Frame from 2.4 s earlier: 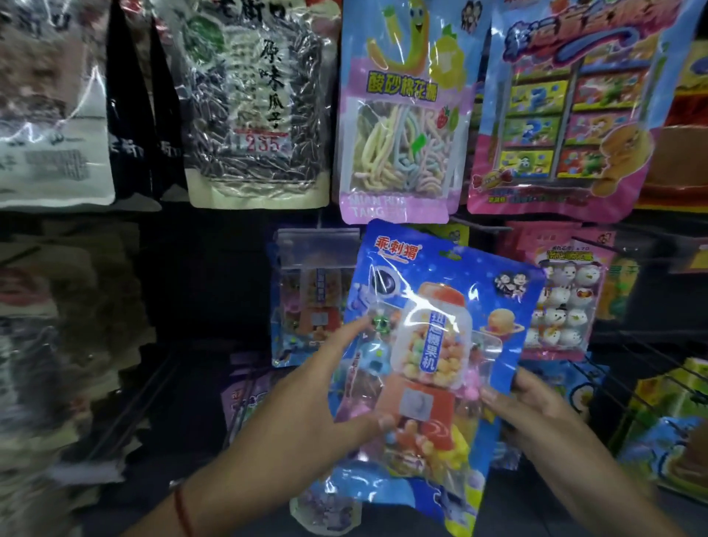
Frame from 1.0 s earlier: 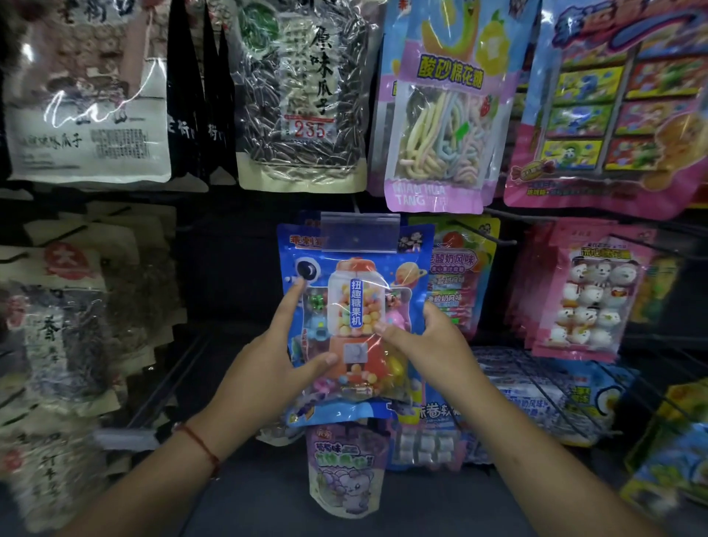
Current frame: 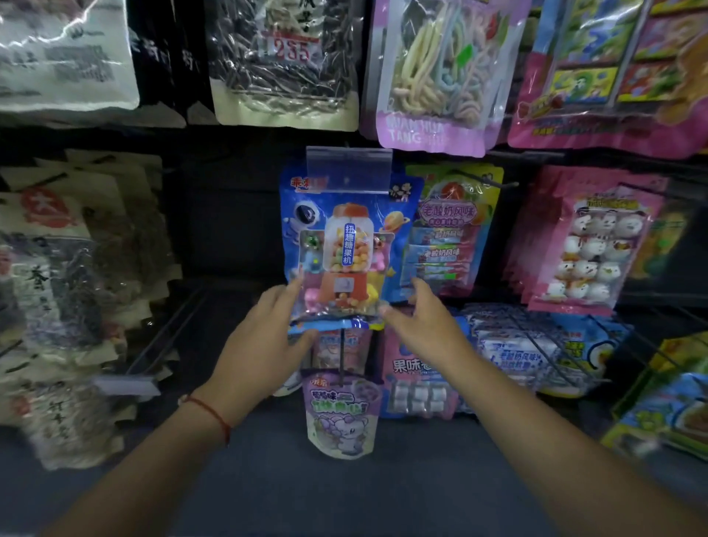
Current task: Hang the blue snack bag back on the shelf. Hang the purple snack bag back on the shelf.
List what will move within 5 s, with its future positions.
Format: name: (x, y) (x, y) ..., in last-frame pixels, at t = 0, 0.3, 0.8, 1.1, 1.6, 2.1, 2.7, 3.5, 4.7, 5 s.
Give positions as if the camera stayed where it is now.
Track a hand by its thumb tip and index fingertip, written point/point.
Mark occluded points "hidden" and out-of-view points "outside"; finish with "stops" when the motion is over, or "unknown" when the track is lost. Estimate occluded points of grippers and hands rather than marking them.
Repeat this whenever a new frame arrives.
purple snack pouch: (342, 415) (342, 415) (342, 415) (334, 412) (328, 441) (252, 480) (249, 421) (248, 417) (260, 427) (265, 409)
left hand: (316, 327)/(301, 267) (304, 404)/(302, 363) (316, 437)/(319, 381) (312, 431)/(320, 378) (318, 414)/(323, 389) (251, 414)/(246, 432) (238, 381)/(245, 386) (242, 372)/(245, 379) (239, 377)/(247, 378) (243, 371)/(251, 369)
right hand: (377, 302)/(402, 280) (369, 387)/(383, 339) (360, 389)/(354, 367) (365, 380)/(354, 373) (361, 388)/(358, 393) (283, 424)/(282, 428) (270, 374)/(269, 381) (273, 378)/(271, 388) (268, 375)/(270, 383) (272, 366)/(276, 372)

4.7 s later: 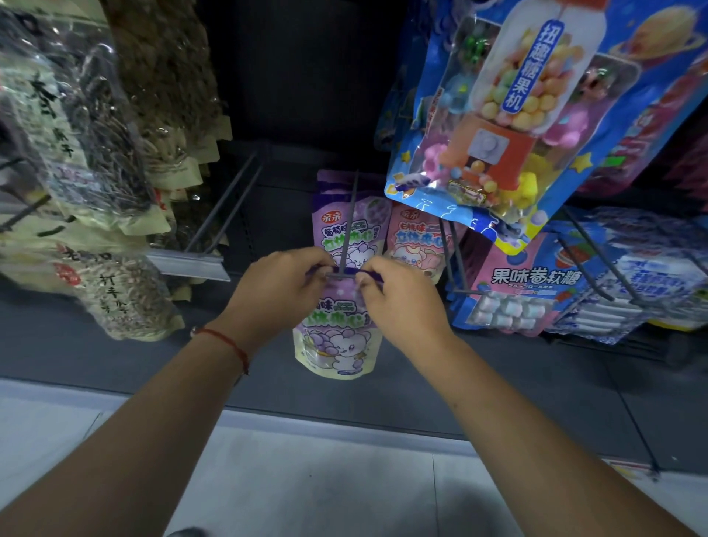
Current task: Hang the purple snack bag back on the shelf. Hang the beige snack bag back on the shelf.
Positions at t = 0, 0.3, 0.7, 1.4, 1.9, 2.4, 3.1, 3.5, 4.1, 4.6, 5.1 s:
purple snack pouch: (338, 327) (340, 307) (341, 315) stops
beige bag of dark sunflower seeds: (66, 111) (66, 111) (66, 111) (66, 111) (66, 111) (66, 111) (66, 111) (66, 111) (66, 111) (76, 97) outside
left hand: (324, 269)/(333, 270) (327, 261)/(334, 260) (302, 274)/(312, 229) unknown
right hand: (361, 270)/(362, 279) (362, 259)/(364, 267) (376, 268)/(371, 247) unknown

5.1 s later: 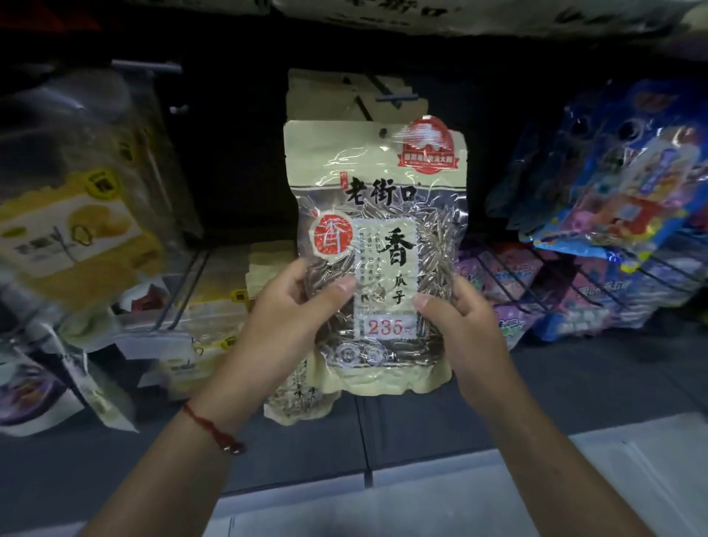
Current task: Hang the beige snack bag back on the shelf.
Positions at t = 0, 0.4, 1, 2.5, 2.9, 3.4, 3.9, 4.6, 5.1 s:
beige bag of dark sunflower seeds: (379, 257) (371, 347) (316, 447) (262, 415) (288, 401) (312, 369) (302, 368) (299, 375) (289, 393)
beige bag of pale sunflower seeds: (297, 393) (297, 393) (297, 393) (338, 398) (404, 417) (407, 455) (395, 451) (378, 430) (382, 400)
left hand: (353, 281)/(352, 261) (352, 398)/(337, 344) (280, 394)/(241, 425) (254, 371)/(221, 397) (271, 350)/(259, 371) (296, 330)/(297, 332) (273, 327)/(286, 335) (262, 365)/(277, 317) (341, 308)/(331, 308)
right hand: (412, 301)/(408, 280) (398, 363)/(398, 349) (331, 454)/(329, 418) (334, 347)/(332, 355) (417, 363)/(415, 374) (429, 399)/(432, 414) (417, 403)/(417, 414) (401, 374)/(393, 380) (399, 288)/(387, 293)

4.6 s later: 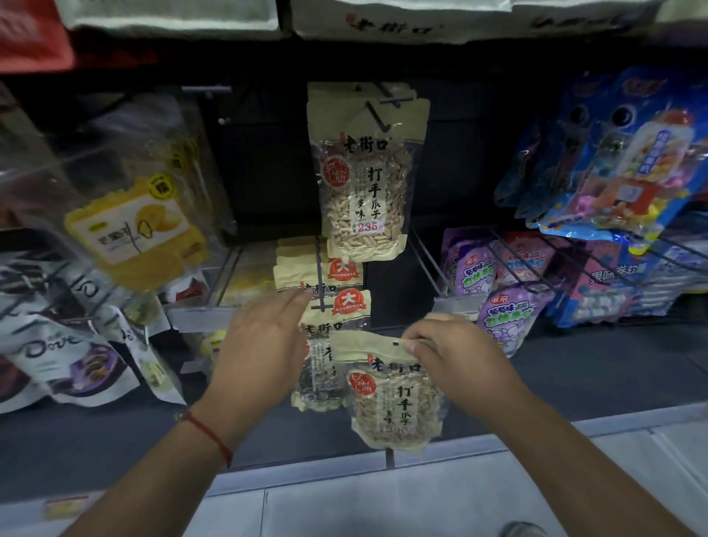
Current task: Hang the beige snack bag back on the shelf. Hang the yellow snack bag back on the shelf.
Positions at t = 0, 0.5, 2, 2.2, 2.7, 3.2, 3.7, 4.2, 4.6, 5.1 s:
beige bag of pale sunflower seeds: (393, 391) (394, 355) (383, 231) (379, 236) (382, 210) stops
left hand: (291, 331)/(303, 292) (355, 273)/(347, 274) (335, 126)/(343, 126) (334, 153)/(346, 126) (342, 328)/(343, 266) (199, 447)/(193, 382) (158, 494)/(153, 422) (187, 377)/(173, 332) (188, 335)/(168, 286) (180, 335)/(194, 320)
right hand: (410, 336)/(404, 343) (402, 254)/(393, 260) (415, 129)/(424, 134) (410, 154)/(412, 139) (366, 296)/(364, 236) (302, 390)/(298, 319) (240, 448)/(251, 376) (240, 374)/(254, 327) (238, 358)/(250, 314) (239, 352)/(251, 310)

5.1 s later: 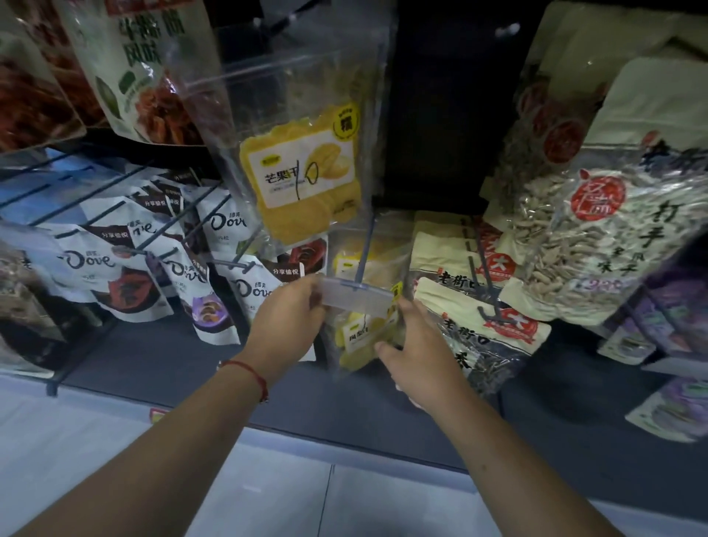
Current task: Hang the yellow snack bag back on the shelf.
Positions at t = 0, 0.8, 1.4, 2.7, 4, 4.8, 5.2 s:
clear bag of yellow dried pineapple: (361, 327) (325, 424) (290, 427) (183, 329) (284, 179) (310, 177) (300, 180)
clear bag of yellow dried mango: (301, 168) (301, 168) (301, 168) (274, 182) (452, 355) (436, 366) (428, 345)
left hand: (313, 302)/(330, 289) (276, 362)/(276, 370) (215, 344)/(224, 353) (82, 276)/(93, 279) outside/(225, 29) (227, 17)/(238, 44) (214, 17)/(227, 44)
right hand: (374, 340)/(390, 293) (385, 353)/(383, 359) (339, 331)/(331, 331) (255, 38)/(259, 42) outside/(632, 147) (503, 225)/(481, 245) (490, 242)/(473, 248)

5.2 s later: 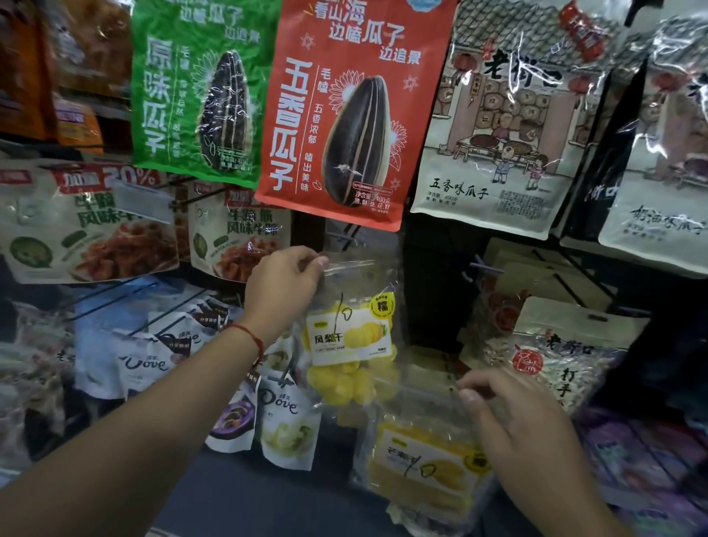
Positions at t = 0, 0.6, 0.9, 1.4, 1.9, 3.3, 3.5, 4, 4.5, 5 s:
clear bag of yellow dried pineapple: (350, 334) (354, 336) (353, 334) (354, 291) (338, 320) stops
clear bag of yellow dried mango: (426, 456) (406, 458) (400, 463) (406, 451) (384, 482) (357, 469) (354, 447) (360, 452) (362, 436) (362, 462)
left hand: (321, 252)/(321, 259) (328, 253)/(326, 271) (324, 254)/(321, 276) (319, 261)/(319, 276) (322, 371)/(305, 319) (330, 418)/(330, 432) (340, 403)/(338, 414) (339, 400)/(359, 398) (329, 411)/(346, 384) (345, 441)/(338, 390)
right hand: (462, 392)/(454, 395) (440, 395)/(434, 395) (438, 388)/(432, 392) (434, 383)/(426, 387) (410, 411)/(401, 416) (386, 424)/(382, 426) (396, 413)/(386, 410) (390, 404)/(386, 405) (396, 412)/(388, 392) (408, 433)/(412, 395)

